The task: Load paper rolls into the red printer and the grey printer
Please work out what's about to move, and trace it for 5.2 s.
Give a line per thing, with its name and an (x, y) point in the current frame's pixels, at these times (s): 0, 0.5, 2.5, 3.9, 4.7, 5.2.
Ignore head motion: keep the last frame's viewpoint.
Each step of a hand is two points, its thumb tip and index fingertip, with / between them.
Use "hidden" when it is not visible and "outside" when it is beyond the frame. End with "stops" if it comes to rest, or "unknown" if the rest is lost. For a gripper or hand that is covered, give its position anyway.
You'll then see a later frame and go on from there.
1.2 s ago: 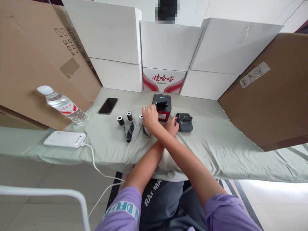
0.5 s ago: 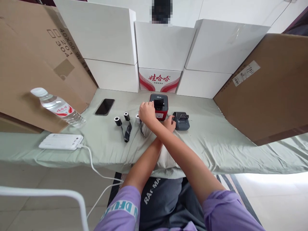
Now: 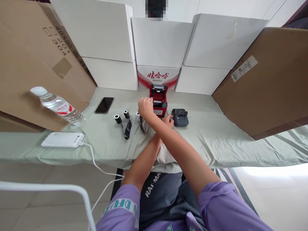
paper roll with wide black tail: (158, 103) (156, 90) (102, 131) (108, 126) stops
black paper roll with loose end: (127, 114) (127, 114) (127, 114) (129, 104) (136, 93) (159, 96)
right hand: (142, 106)/(143, 103) (154, 89)/(152, 93) (104, 131)/(100, 127) (129, 99)/(135, 100) (133, 95)/(137, 92) (160, 99)/(158, 96)

